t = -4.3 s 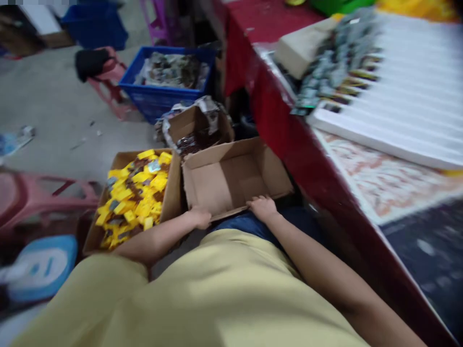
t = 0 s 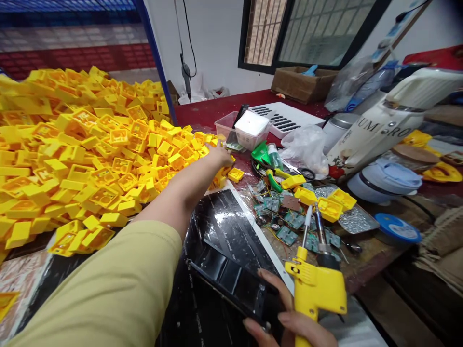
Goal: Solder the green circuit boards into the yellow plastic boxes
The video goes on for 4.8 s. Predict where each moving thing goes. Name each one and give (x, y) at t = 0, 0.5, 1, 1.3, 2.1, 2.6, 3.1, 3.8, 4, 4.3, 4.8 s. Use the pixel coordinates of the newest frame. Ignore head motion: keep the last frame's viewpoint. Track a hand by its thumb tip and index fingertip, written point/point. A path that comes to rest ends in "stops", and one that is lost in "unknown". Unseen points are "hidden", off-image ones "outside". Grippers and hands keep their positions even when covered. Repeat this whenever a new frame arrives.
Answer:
yellow soldering gun: hidden hidden (318, 320) (318, 328) outside (246, 334) (146, 255) outside outside outside outside
black square fan: hidden hidden (235, 281) (236, 281) (231, 292) (207, 268) (152, 235) stops
yellow plastic box: hidden hidden hidden hidden (168, 282) (124, 317) outside outside outside outside outside
yellow plastic box: hidden hidden hidden hidden hidden hidden (61, 343) outside outside outside outside
left hand: (231, 164)/(230, 154) (187, 197)/(191, 188) (236, 178)/(233, 173) (244, 184)/(237, 177) (127, 265)/(144, 239) outside/(129, 326) outside outside outside outside outside

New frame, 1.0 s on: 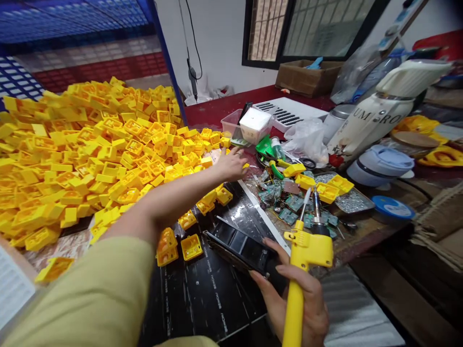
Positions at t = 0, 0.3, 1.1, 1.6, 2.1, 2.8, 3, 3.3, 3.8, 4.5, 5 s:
yellow soldering gun: (304, 262) (302, 264) (289, 297) (249, 266) (175, 219) (109, 336) (130, 322) (129, 318) (112, 330) hidden hidden
black square fan: (242, 250) (243, 249) (239, 258) (219, 241) (172, 217) stops
yellow plastic box: hidden hidden (186, 257) (154, 280) outside outside outside outside outside outside outside
yellow plastic box: hidden hidden hidden hidden (112, 291) outside (96, 339) outside outside stops
yellow plastic box: hidden hidden hidden (65, 312) (65, 312) (65, 312) (65, 312) (65, 312) (58, 322) outside outside
left hand: (241, 170)/(239, 166) (249, 176)/(243, 171) (153, 241)/(165, 223) (133, 302)/(159, 285) outside/(108, 346) outside/(87, 331) outside/(100, 334) outside/(75, 336) outside/(59, 329) outside outside
right hand: (255, 272)/(264, 259) (251, 270)/(264, 259) (236, 284)/(265, 288) (210, 280)/(238, 264) (156, 246)/(171, 223) outside outside/(112, 346) outside outside unknown

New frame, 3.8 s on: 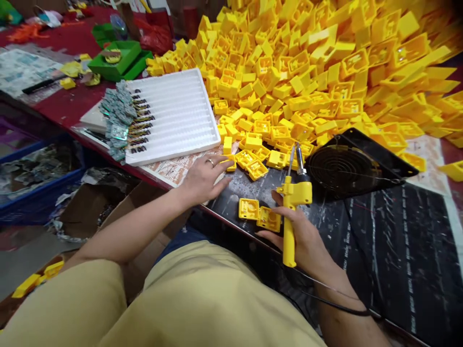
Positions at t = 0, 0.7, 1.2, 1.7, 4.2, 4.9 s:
yellow soldering gun: (293, 202) hidden hidden (286, 204) (255, 223) (267, 226)
yellow plastic box: (269, 219) (263, 212) stops
yellow plastic box: (230, 163) (226, 197) stops
green circuit board with wires: hidden hidden (137, 99) (196, 170) hidden hidden
left hand: (236, 183)/(238, 168) (180, 148)/(188, 145) (144, 110)/(147, 109) (200, 171)/(210, 164) (214, 193)/(213, 195) (213, 193)/(214, 194)

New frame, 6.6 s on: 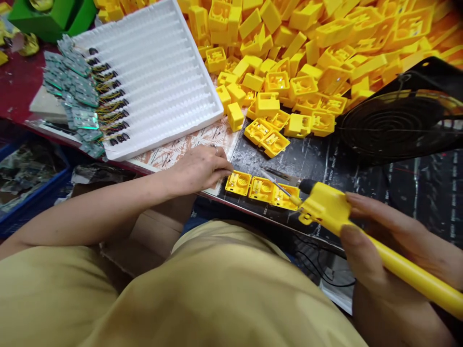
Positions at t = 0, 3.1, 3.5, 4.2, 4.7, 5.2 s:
yellow soldering gun: hidden (346, 181) (288, 177) (292, 173) (346, 196) (332, 210)
green circuit board with wires: hidden (166, 83) (213, 173) (208, 181) hidden hidden
left hand: (227, 172)/(228, 174) (165, 78)/(176, 74) (224, 172)/(225, 171) (226, 181)/(225, 185) (241, 168)/(241, 171) (249, 173)/(242, 174)

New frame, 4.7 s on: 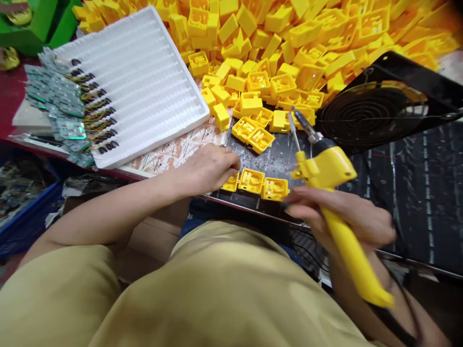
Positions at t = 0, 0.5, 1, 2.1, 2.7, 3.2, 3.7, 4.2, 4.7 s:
yellow soldering gun: (327, 183) (316, 198) (305, 213) (324, 218) (307, 217) (315, 217) (363, 185) (311, 172) (309, 166)
yellow plastic box: (251, 181) (251, 181) (251, 181) (251, 181) (251, 181) (251, 181) (251, 181) (251, 181) (182, 206)
yellow plastic box: (230, 180) hidden hidden hidden hidden hidden hidden (226, 183) (154, 214)
left hand: (231, 166)/(232, 169) (239, 170)/(233, 173) (236, 171)/(234, 174) (238, 178)/(236, 183) (237, 178)/(232, 183) (238, 178)/(232, 182) (237, 178)/(231, 182) (244, 195)/(255, 161) (216, 186)/(230, 160)

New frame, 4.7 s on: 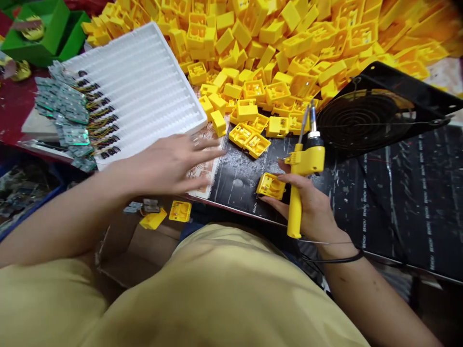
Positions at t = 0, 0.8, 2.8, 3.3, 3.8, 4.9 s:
yellow soldering gun: (302, 172) (305, 172) (256, 172) (286, 186) (325, 205) hidden
yellow plastic box: (180, 211) (177, 228) stops
yellow plastic box: (153, 219) (184, 218) stops
yellow plastic box: (242, 135) (244, 135) (230, 184) stops
green circuit board with wires: (151, 205) (166, 231) stops
green circuit board with wires: hidden hidden (181, 171) (194, 182) (204, 176) hidden
left hand: (212, 191)/(226, 165) (247, 153)/(244, 142) (182, 164)/(181, 162) (200, 184)/(200, 185) (215, 178)/(218, 180) (220, 172)/(213, 178)
right hand: (265, 198)/(277, 179) (260, 203)/(272, 177) (235, 198)/(236, 182) unknown

